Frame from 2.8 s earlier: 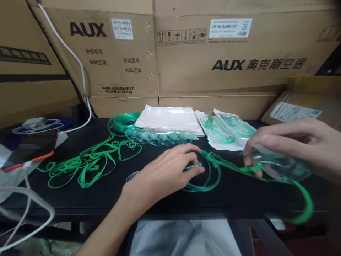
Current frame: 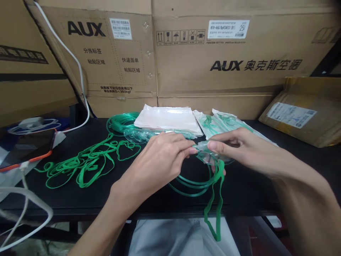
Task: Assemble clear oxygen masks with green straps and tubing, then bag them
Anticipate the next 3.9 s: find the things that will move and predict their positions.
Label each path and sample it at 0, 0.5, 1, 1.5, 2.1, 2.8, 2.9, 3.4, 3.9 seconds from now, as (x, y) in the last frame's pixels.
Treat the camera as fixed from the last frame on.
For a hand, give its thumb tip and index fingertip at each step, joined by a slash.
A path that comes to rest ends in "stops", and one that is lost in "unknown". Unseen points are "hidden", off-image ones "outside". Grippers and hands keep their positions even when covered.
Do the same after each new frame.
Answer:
clear oxygen mask with green strap: (214, 151) (212, 154) (213, 153) (210, 145) (211, 145) (212, 158) (214, 156) (214, 153) (210, 148)
left hand: (191, 147)/(194, 151) (193, 149)/(193, 150) (186, 143)/(194, 148) (186, 144)/(188, 156) (189, 145)/(190, 159) (187, 146)/(194, 153) (190, 146)/(196, 153) (188, 145)/(192, 155) (188, 146)/(189, 157)
right hand: (202, 150)/(205, 163) (202, 155)/(210, 162) (204, 153)/(215, 164) (198, 155)/(197, 136) (202, 156)/(197, 133) (203, 158)/(221, 169) (205, 156)/(220, 166) (204, 156)/(214, 161) (197, 158)/(194, 140)

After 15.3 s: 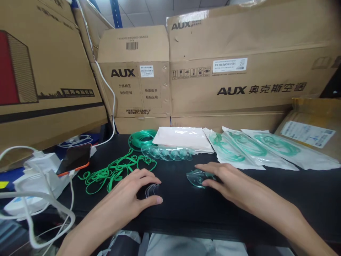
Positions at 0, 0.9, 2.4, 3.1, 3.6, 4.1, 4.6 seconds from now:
clear oxygen mask: (201, 178) (207, 170) (204, 152) (209, 157) (210, 160) (211, 162) (207, 166)
curved metal nose clip: (154, 188) (193, 164) (201, 146) (205, 150) (205, 153) (208, 156) (206, 158)
left hand: (161, 196)/(162, 184) (198, 171)/(201, 161) (204, 154)/(209, 150) (204, 152)/(204, 151) (203, 154)/(203, 158) (207, 157)/(204, 158) (205, 158)/(201, 163)
right hand: (206, 182)/(197, 165) (203, 169)/(193, 158) (203, 155)/(201, 146) (204, 161)/(207, 154) (205, 165)/(209, 159) (207, 163)/(209, 162) (206, 165)/(208, 172)

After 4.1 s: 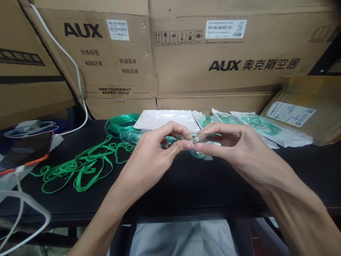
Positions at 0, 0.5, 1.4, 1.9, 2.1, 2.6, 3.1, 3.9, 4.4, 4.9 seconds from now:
clear oxygen mask: (198, 146) (194, 151) (194, 136) (190, 139) (191, 141) (189, 145) (192, 154) (196, 149) (191, 156) (187, 169)
curved metal nose clip: (195, 139) (193, 142) (193, 124) (190, 129) (191, 135) (189, 138) (192, 153) (195, 143) (183, 154) (178, 168)
green elastic strap: hidden hidden hidden hidden hidden hidden hidden (109, 152) (121, 154) (128, 155)
left hand: (194, 140)/(190, 142) (191, 142)/(187, 148) (183, 122)/(198, 128) (183, 126)/(195, 133) (185, 129)/(191, 144) (184, 139)/(191, 146) (193, 155)/(190, 155) (196, 142)/(193, 149) (153, 133)/(151, 145) (129, 162)/(129, 164)
right hand: (194, 148)/(195, 146) (192, 151)/(194, 158) (208, 121)/(204, 128) (202, 128)/(199, 136) (200, 132)/(198, 141) (200, 135)/(195, 141) (194, 153)/(198, 155) (193, 142)/(195, 139) (186, 163)/(176, 145) (186, 178)/(174, 162)

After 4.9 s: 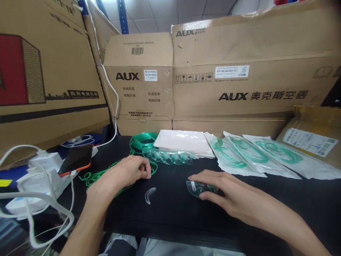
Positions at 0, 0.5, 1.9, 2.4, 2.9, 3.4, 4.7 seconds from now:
clear oxygen mask: (201, 188) (221, 181) (221, 183) (220, 171) (221, 160) (219, 162) (210, 160)
curved metal nose clip: (193, 186) (213, 178) (212, 180) (211, 166) (215, 146) (212, 147) (202, 150)
green elastic strap: (151, 169) (178, 182) (197, 198) (202, 187) (198, 178) stops
left hand: (149, 176)/(148, 178) (185, 188)/(186, 196) (190, 187)/(194, 183) (208, 221)/(204, 218) (210, 169)/(210, 169) (212, 169)/(212, 170) (212, 160)/(211, 179)
right hand: (201, 197)/(190, 180) (219, 186)/(210, 172) (218, 187)/(209, 173) (216, 176)/(208, 160) (218, 163)/(213, 147) (215, 168)/(212, 150) (212, 165)/(212, 171)

